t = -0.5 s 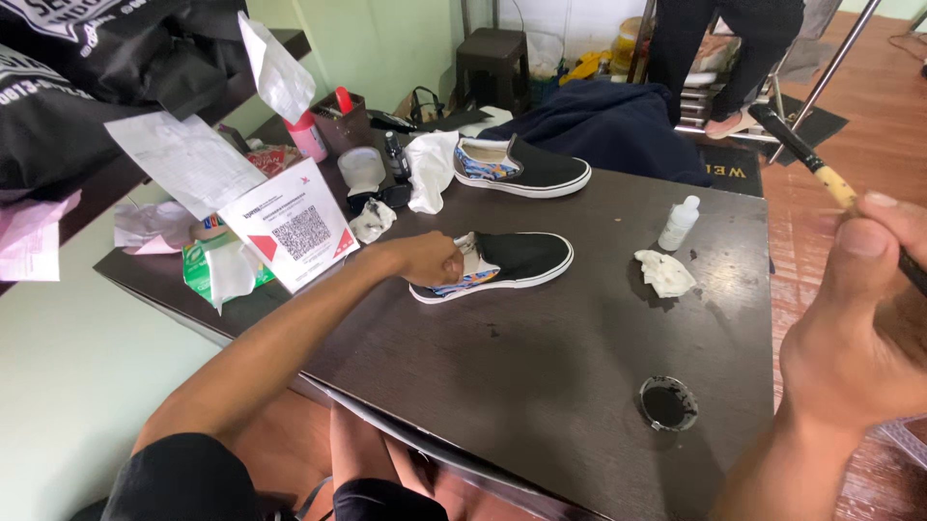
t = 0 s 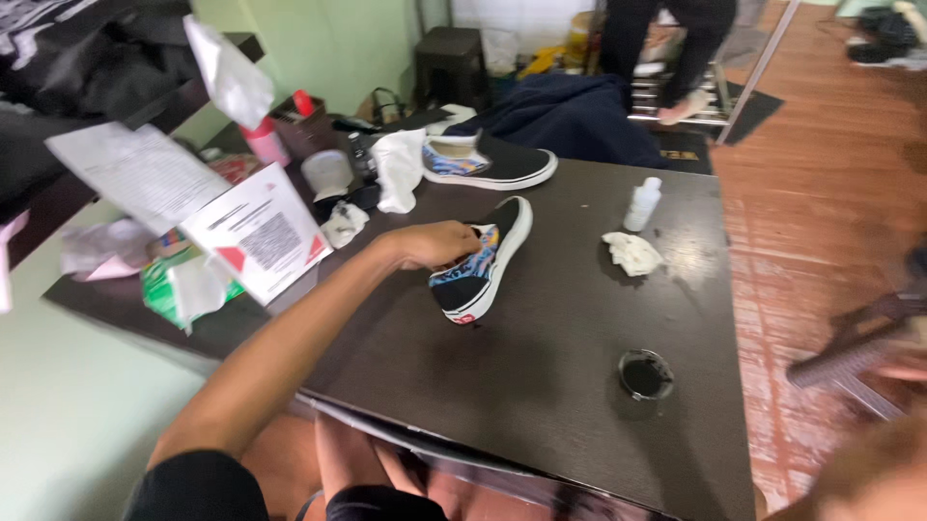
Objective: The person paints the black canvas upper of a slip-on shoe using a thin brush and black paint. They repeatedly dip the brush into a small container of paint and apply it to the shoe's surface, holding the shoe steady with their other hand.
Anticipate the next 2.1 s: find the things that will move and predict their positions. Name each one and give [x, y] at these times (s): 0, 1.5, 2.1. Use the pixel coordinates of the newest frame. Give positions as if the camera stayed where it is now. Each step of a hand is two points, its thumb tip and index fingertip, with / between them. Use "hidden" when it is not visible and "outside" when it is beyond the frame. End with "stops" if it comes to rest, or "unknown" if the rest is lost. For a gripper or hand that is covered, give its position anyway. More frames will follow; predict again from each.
black slip-on shoe with blue flame pattern: [484, 260] [512, 263] [514, 272]
left hand: [482, 246]/[466, 259] [514, 308]/[505, 313] [513, 313]/[510, 315]
right hand: outside/[883, 366] [655, 383]/[648, 382] [666, 376]/[662, 374]

